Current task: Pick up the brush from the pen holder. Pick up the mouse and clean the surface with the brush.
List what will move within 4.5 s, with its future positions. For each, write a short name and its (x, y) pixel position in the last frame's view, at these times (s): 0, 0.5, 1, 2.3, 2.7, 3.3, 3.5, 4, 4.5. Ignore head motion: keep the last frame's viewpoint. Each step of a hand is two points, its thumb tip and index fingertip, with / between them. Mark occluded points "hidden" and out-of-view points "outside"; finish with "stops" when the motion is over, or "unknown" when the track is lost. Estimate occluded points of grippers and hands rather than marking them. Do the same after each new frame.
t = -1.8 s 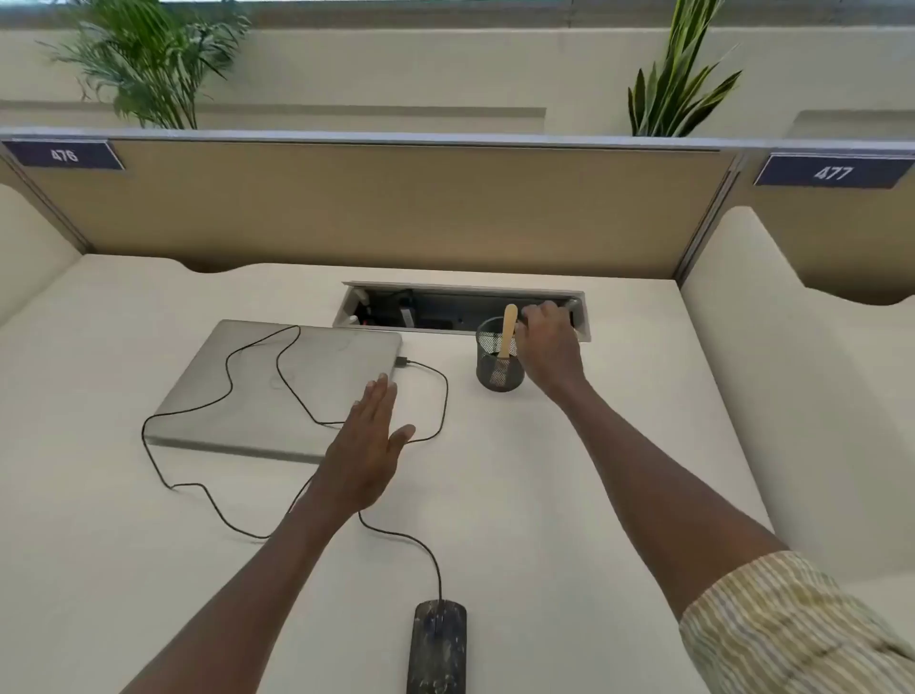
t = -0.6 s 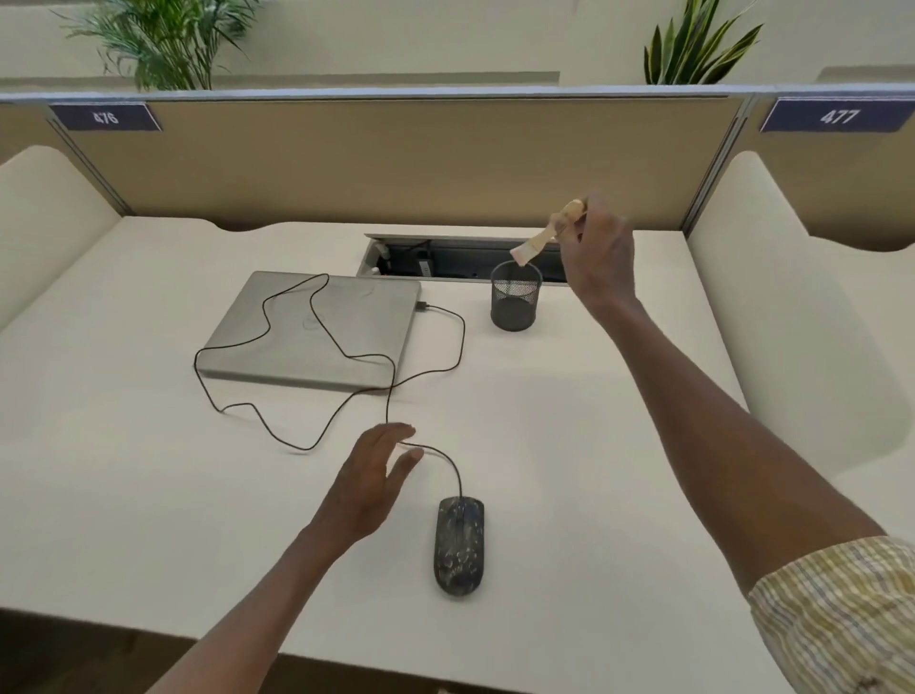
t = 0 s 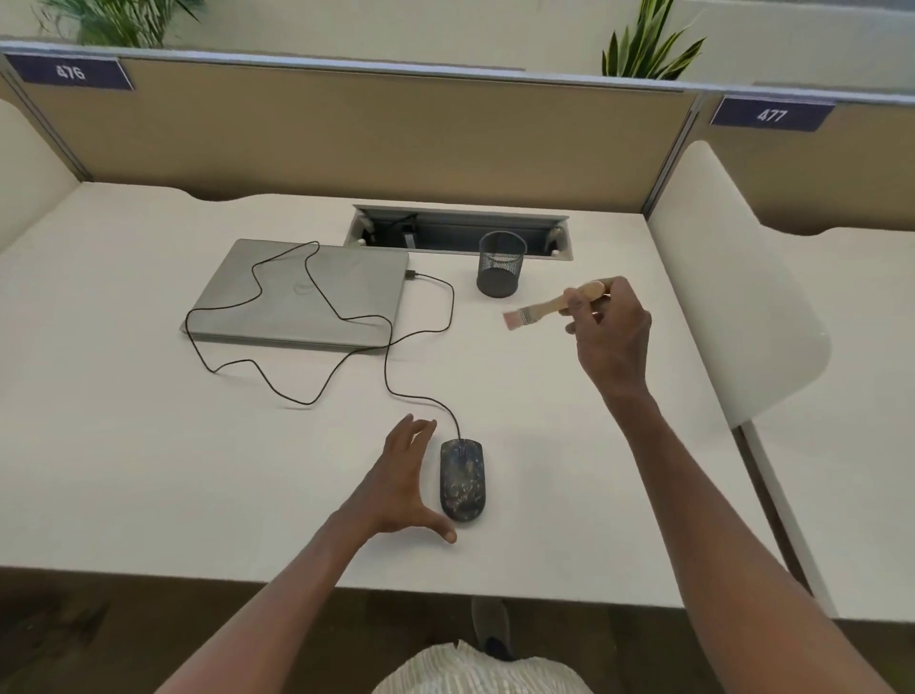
small wooden-handled brush: (555, 305) (537, 370) (549, 387) (607, 585) outside outside outside outside outside
dark wired computer mouse: (462, 479) (462, 479) (465, 479) (446, 620) outside outside outside outside outside
left hand: (464, 535)/(431, 420) (475, 535)/(442, 428) (472, 531)/(448, 439) outside/(429, 572) outside outside outside outside outside
right hand: (575, 287)/(587, 298) (559, 360)/(569, 367) (572, 377)/(581, 385) (636, 574)/(652, 544) outside outside/(459, 689) outside/(408, 679) outside/(389, 687) outside/(393, 662)

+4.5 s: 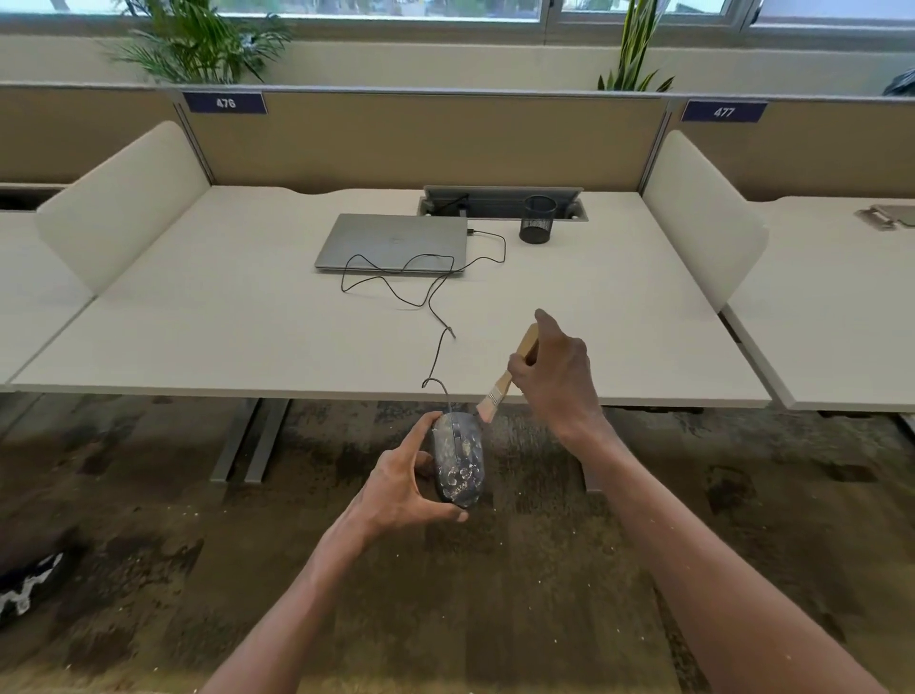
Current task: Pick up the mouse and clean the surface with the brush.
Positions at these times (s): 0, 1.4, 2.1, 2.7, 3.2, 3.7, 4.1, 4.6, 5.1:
small wooden-handled brush: (509, 373) (505, 403) (532, 414) (494, 407) (496, 405) (517, 416) (522, 430) (510, 441) (513, 441)
left hand: (470, 516)/(444, 411) (476, 517)/(441, 411) (474, 524)/(435, 415) (473, 520)/(432, 409) (472, 512)/(431, 406) (471, 511)/(424, 404) (465, 513)/(422, 407) (465, 510)/(420, 405) (464, 511)/(414, 404)
right hand: (519, 355)/(539, 311) (516, 385)/(547, 338) (536, 396)/(569, 344) (510, 403)/(503, 395) (510, 399)/(514, 384) (527, 398)/(539, 381) (531, 410)/(541, 397) (519, 424)/(531, 410) (522, 426)/(536, 410)

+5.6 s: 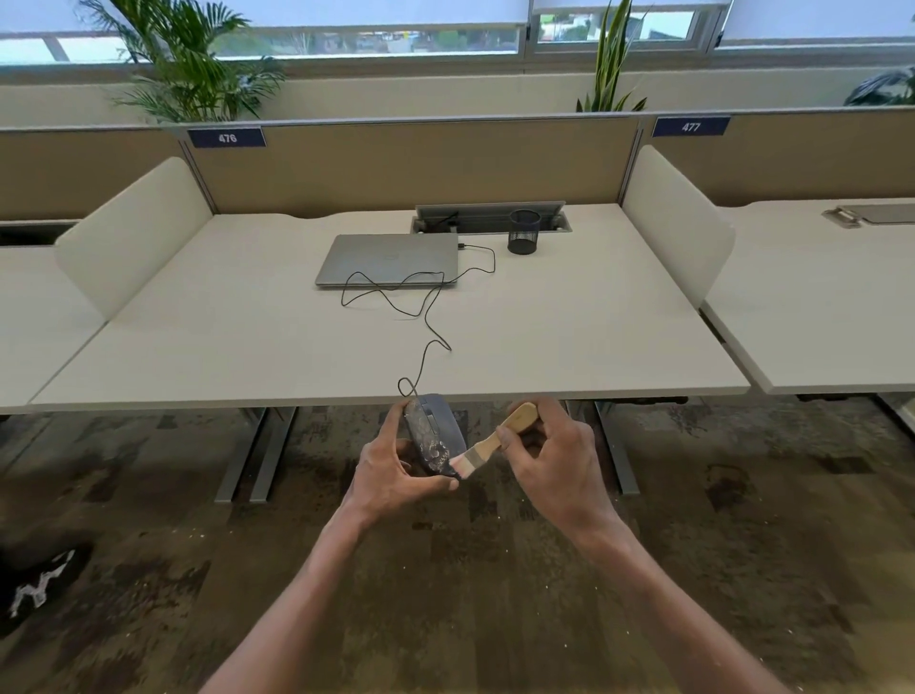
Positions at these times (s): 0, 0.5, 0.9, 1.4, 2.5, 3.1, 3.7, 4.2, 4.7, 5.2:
small wooden-handled brush: (495, 439) (510, 426) (513, 423) (518, 420) (500, 416) (473, 368) (478, 424) (501, 430) (512, 412) (493, 389)
dark wired computer mouse: (436, 435) (433, 430) (438, 433) (440, 439) (443, 440) (448, 450) (431, 425) (432, 423) (433, 433) (449, 447)
left hand: (456, 482)/(410, 397) (453, 477)/(406, 393) (459, 481)/(411, 392) (459, 488)/(413, 397) (459, 490)/(419, 393) (460, 500)/(426, 402) (456, 470)/(404, 385) (456, 469)/(401, 385) (456, 483)/(406, 392) (461, 498)/(423, 396)
right hand: (499, 430)/(509, 420) (515, 425)/(528, 411) (517, 417)/(530, 405) (523, 410)/(534, 397) (536, 414)/(516, 402) (485, 361)/(476, 357) (504, 419)/(488, 418) (528, 431)/(514, 421) (544, 416)/(528, 399) (515, 383)/(501, 373)

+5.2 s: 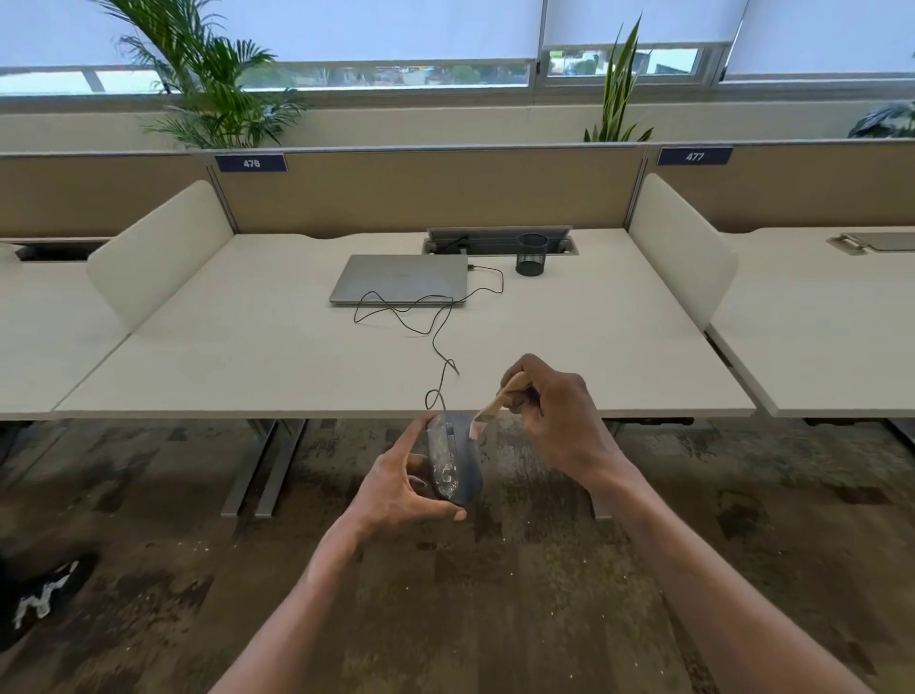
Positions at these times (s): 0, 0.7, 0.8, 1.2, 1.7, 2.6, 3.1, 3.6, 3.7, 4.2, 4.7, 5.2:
small wooden-handled brush: (499, 402) (469, 377) (465, 380) (486, 375) (494, 403) (527, 408) (530, 417) (536, 384) (524, 382) (427, 449) (407, 430) (414, 406)
dark wired computer mouse: (455, 458) (452, 464) (451, 463) (454, 461) (470, 466) (488, 454) (479, 455) (463, 454) (466, 454) (461, 475) (449, 462) (456, 447)
left hand: (466, 509)/(431, 408) (458, 518)/(434, 415) (458, 516)/(433, 413) (461, 513)/(431, 411) (472, 526)/(456, 413) (481, 509)/(460, 458) (497, 494)/(450, 448) (471, 488)/(429, 446) (473, 487)/(431, 443) (479, 479)/(451, 464) (467, 484)/(433, 477) (465, 477)/(434, 456)
right hand: (520, 396)/(507, 386) (483, 370)/(478, 363) (476, 370)/(475, 362) (498, 366)/(499, 359) (487, 407)/(491, 408) (521, 405)/(529, 407) (523, 413)/(533, 415) (547, 381)/(562, 356) (534, 378)/(546, 342) (422, 430)/(397, 381) (403, 411)/(382, 357) (409, 392)/(393, 338)

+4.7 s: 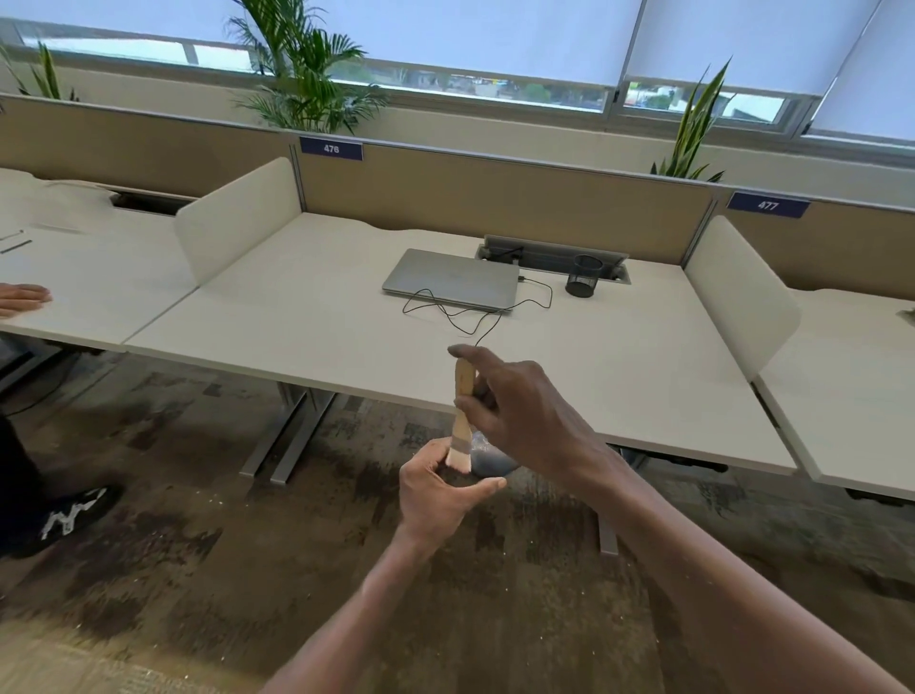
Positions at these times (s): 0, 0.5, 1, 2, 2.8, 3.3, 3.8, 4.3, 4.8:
small wooden-handled brush: (462, 415) (470, 394) (470, 390) (487, 389) (454, 412) (468, 384) (479, 380) (464, 402) (447, 403)
left hand: (503, 480)/(472, 467) (501, 473)/(474, 448) (505, 477)/(474, 438) (485, 468)/(454, 424) (489, 474)/(464, 447) (489, 484)/(463, 436) (483, 489)/(455, 444) (478, 486)/(449, 439) (470, 490)/(449, 450)
right hand: (461, 396)/(450, 342) (467, 380)/(461, 327) (464, 370)/(456, 323) (495, 369)/(481, 335) (450, 392)/(434, 340) (471, 361)/(470, 310) (485, 358)/(482, 310) (470, 382)/(452, 350) (455, 387)/(439, 352)

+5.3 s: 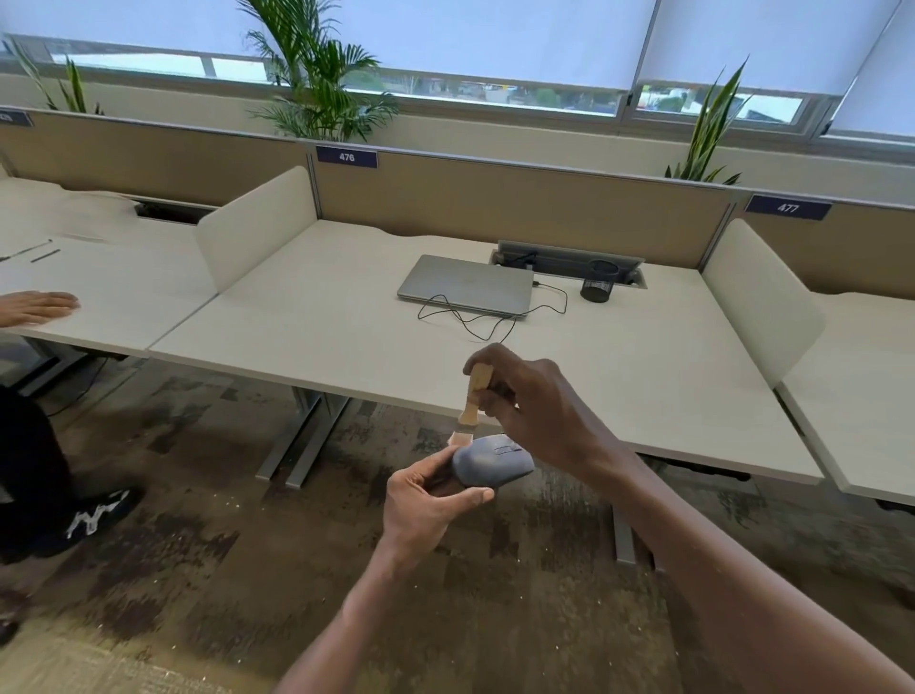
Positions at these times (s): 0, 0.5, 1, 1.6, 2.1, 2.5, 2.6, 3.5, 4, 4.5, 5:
small wooden-handled brush: (472, 405) (500, 445) (471, 423) (515, 395) (505, 376) (483, 366) (473, 374) (495, 380) (492, 394) (504, 375) (506, 384)
dark wired computer mouse: (492, 462) (468, 441) (473, 435) (475, 429) (487, 445) (489, 449) (490, 449) (482, 452) (481, 452) (480, 456) (488, 475)
left hand: (487, 497)/(459, 448) (469, 475)/(439, 428) (474, 470)/(447, 421) (471, 466)/(444, 420) (481, 485)/(451, 434) (483, 495)/(458, 440) (483, 496)/(457, 439) (475, 500)/(447, 447) (471, 498)/(446, 446) (470, 506)/(445, 447) (477, 528)/(460, 465)
right hand: (480, 391)/(471, 367) (523, 430)/(506, 433) (490, 413)/(475, 411) (528, 388)/(521, 358) (515, 358)/(506, 315) (489, 346)/(490, 296) (480, 352)/(477, 312) (500, 358)/(493, 318) (498, 374)/(491, 335) (514, 358)/(515, 316) (514, 362)/(516, 314)

